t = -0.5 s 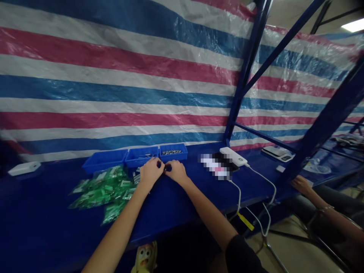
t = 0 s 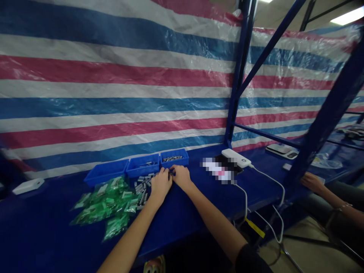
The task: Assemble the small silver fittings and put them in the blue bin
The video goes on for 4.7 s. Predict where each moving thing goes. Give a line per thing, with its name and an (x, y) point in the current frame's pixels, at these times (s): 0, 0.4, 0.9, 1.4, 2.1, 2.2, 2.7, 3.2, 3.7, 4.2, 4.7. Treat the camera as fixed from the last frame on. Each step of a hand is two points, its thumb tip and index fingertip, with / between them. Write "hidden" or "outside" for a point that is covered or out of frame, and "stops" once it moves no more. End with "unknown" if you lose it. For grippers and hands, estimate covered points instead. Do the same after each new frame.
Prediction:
small silver fitting: hidden hidden hidden hidden hidden hidden (160, 179) (163, 164) (165, 164) (159, 167) (149, 162)
left hand: (169, 174)/(169, 174) (168, 169)/(166, 167) (162, 162)/(165, 166) (163, 162)/(163, 164) (153, 162)/(151, 159) (153, 162)/(152, 159) (154, 161)/(154, 162) (165, 161)/(165, 168) (167, 163)/(168, 171) (158, 164)/(157, 168) (148, 162)/(147, 162)
right hand: (172, 174)/(170, 170) (170, 170)/(168, 167) (166, 165)/(166, 157) (166, 164)/(167, 158) (159, 191)/(159, 185) (161, 194)/(159, 187) (161, 180)/(160, 179) (163, 168)/(162, 164) (166, 165)/(165, 165) (162, 172)/(162, 169) (165, 176)/(163, 175)

